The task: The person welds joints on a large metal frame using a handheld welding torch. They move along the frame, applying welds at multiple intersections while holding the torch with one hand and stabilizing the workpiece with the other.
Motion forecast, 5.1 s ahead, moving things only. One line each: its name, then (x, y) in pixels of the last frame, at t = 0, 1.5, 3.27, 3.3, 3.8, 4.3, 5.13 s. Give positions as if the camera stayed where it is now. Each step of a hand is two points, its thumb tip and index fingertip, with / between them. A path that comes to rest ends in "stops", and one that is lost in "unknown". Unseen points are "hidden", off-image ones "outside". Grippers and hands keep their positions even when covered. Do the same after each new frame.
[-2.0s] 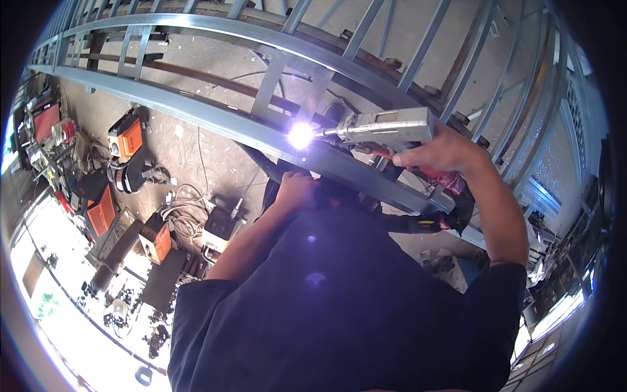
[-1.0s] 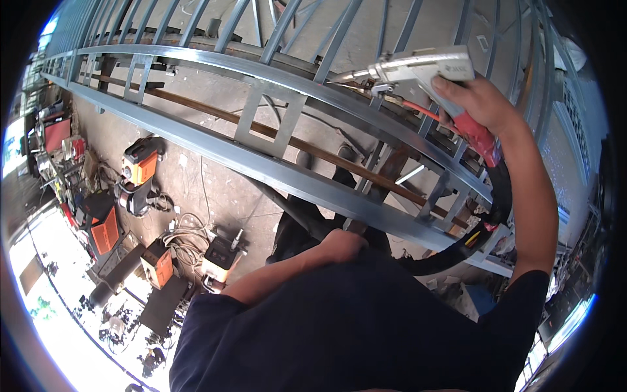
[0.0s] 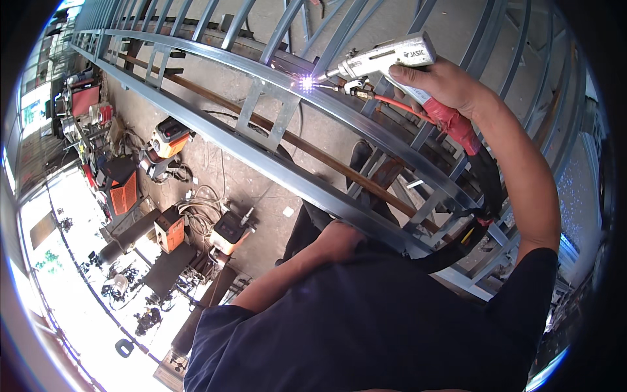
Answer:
silver welding torch with red-wrapped grip: (397, 65) (457, 113) (464, 123) (465, 123) (456, 119) (456, 120) (491, 143)
black sleeved welding cable: (419, 265) (421, 273) (419, 272) (419, 272) (417, 274) (418, 275) (423, 284)
left hand: (360, 250)/(359, 245) (375, 257)/(364, 245) (376, 256)/(368, 247) (377, 257)/(368, 248) (375, 262)/(367, 249) (375, 259)/(368, 250) (379, 264)/(374, 253)
right hand: (392, 72)/(386, 73) (460, 123)/(448, 118) (465, 133)/(456, 125) (468, 133)/(458, 125) (454, 131)/(444, 122) (454, 134)/(442, 118) (498, 158)/(489, 146)

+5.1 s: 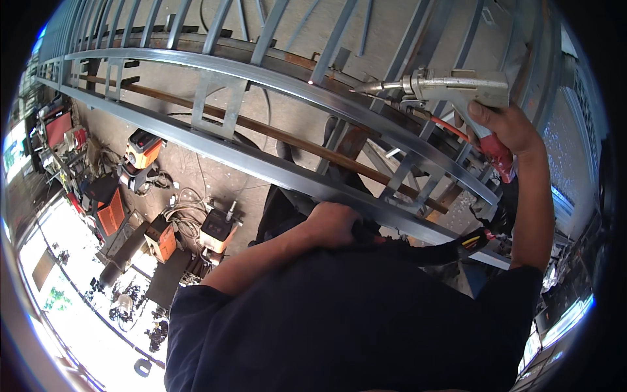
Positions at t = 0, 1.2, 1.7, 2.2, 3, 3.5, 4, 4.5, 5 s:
silver welding torch with red-wrapped grip: (460, 94) (467, 112) (472, 115) (481, 123) (501, 212) (500, 160) (501, 146) stops
black sleeved welding cable: (411, 254) (416, 260) (417, 259) (411, 261) (382, 292) (405, 271) (414, 267) (423, 268) (429, 268)
left hand: (361, 239)/(354, 228) (370, 245)/(360, 234) (370, 244)/(361, 233) (359, 247)/(358, 235) (341, 267)/(342, 257) (359, 262)/(357, 253) (370, 261)/(369, 249) (385, 264)/(381, 250) (389, 261)/(388, 250)
right hand: (470, 108)/(459, 98) (472, 126)/(462, 119) (475, 129)/(466, 123) (488, 134)/(480, 127) (498, 227)/(494, 207) (504, 169)/(493, 160) (504, 155)/(493, 153) (506, 157)/(493, 152) (507, 159)/(496, 154)

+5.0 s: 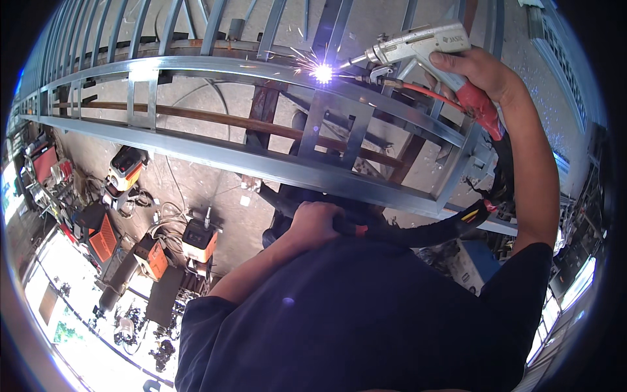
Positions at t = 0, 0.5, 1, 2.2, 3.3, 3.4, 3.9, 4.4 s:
silver welding torch with red-wrapped grip: (428, 50) (432, 51) (468, 64) (475, 86) (482, 93) (488, 92) (506, 114) (505, 113)
black sleeved welding cable: (394, 235) (399, 233) (402, 233) (415, 234) (418, 232) (418, 232) (435, 243) (445, 251)
left hand: (340, 231)/(339, 220) (346, 228)/(343, 218) (349, 228)/(348, 216) (360, 231)/(360, 220) (367, 229)/(363, 219) (367, 229)/(361, 219) (388, 241)/(384, 230) (405, 245)/(400, 234)
right hand: (431, 57)/(425, 67) (435, 61)/(427, 67) (473, 73)/(464, 77) (480, 96)/(469, 98) (487, 102)/(478, 102) (495, 102)/(486, 102) (513, 126)/(505, 120) (510, 128)/(501, 117)

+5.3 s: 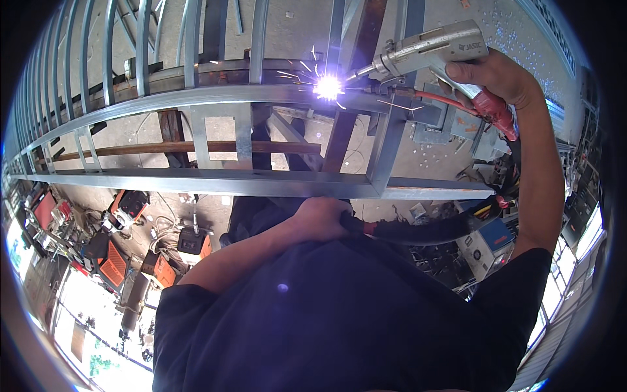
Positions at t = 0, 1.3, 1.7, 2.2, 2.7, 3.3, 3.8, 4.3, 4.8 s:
silver welding torch with red-wrapped grip: (441, 55) (405, 113) (260, 178) (245, 158) (245, 156) (250, 157) (298, 176) (293, 167) (298, 165)
black sleeved welding cable: (402, 233) (361, 223) (320, 211) (325, 214) (326, 215) (328, 216) (337, 226) stops
left hand: (355, 237)/(345, 220) (301, 227)/(297, 210) (267, 218)/(264, 206) (271, 217)/(267, 207) (270, 214)/(269, 206) (268, 212)/(269, 204) (273, 212)/(270, 205) (275, 212)/(274, 204) (277, 210)/(278, 202)
right hand: (448, 76)/(438, 60) (405, 160)/(406, 108) (282, 190)/(251, 152) (277, 174)/(237, 143) (276, 173)/(236, 142) (283, 174)/(241, 141) (316, 194)/(295, 159) (319, 187)/(294, 151) (321, 186)/(301, 150)

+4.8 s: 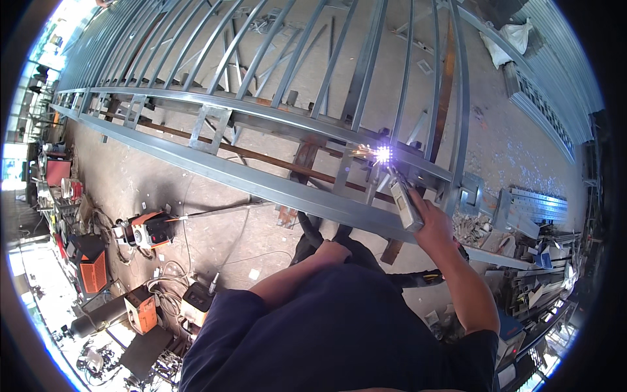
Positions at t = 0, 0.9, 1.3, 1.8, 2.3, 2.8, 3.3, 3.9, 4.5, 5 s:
silver welding torch with red-wrapped grip: (405, 202) (396, 228) (400, 181) (399, 175) (400, 174) (405, 176) (428, 187) (427, 184) (429, 184) (435, 186)
black sleeved welding cable: (394, 280) (399, 287) (402, 292) (412, 288) (415, 286) (417, 285) (426, 288) (429, 285) (431, 282) (425, 280)
left hand: (348, 264)/(347, 260) (344, 271)/(341, 265) (352, 279)/(350, 272) (358, 283)/(359, 274) (359, 280)/(363, 271) (363, 279)/(365, 271) (370, 279)/(372, 271) (374, 278)/(374, 272) stops
right hand: (414, 221)/(412, 189) (404, 242)/(402, 211) (405, 202)/(398, 185) (405, 194)/(394, 179) (405, 193)/(393, 178) (413, 194)/(402, 178) (437, 204)/(428, 191) (434, 204)/(423, 187) (436, 204)/(424, 183) (447, 203)/(437, 183)

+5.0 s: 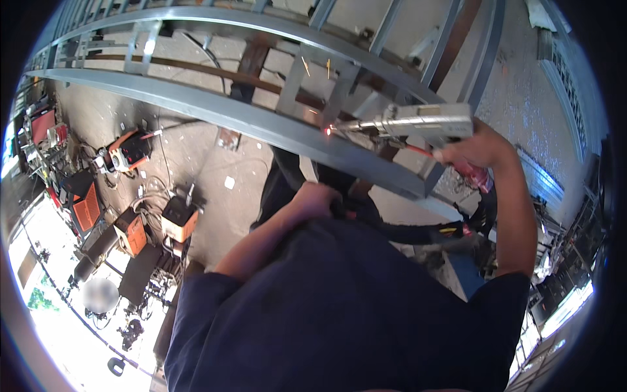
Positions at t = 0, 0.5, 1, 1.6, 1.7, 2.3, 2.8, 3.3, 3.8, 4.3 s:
silver welding torch with red-wrapped grip: (429, 124) outside hidden hidden hidden hidden hidden hidden hidden outside
black sleeved welding cable: (394, 232) (352, 186) (237, 93) (240, 53) (238, 47) (237, 63) (240, 70) (244, 73) (244, 68) (233, 107)
left hand: (337, 217)/(335, 207) (214, 196)/(210, 185) (147, 169)/(148, 157) (149, 151)/(156, 141) (147, 144)/(154, 135) (151, 150)/(157, 141) (155, 158)/(161, 149) (157, 159)/(162, 151) (151, 156)/(157, 147) (137, 165)/(144, 154)
right hand: (440, 155)/(433, 119) outside unknown

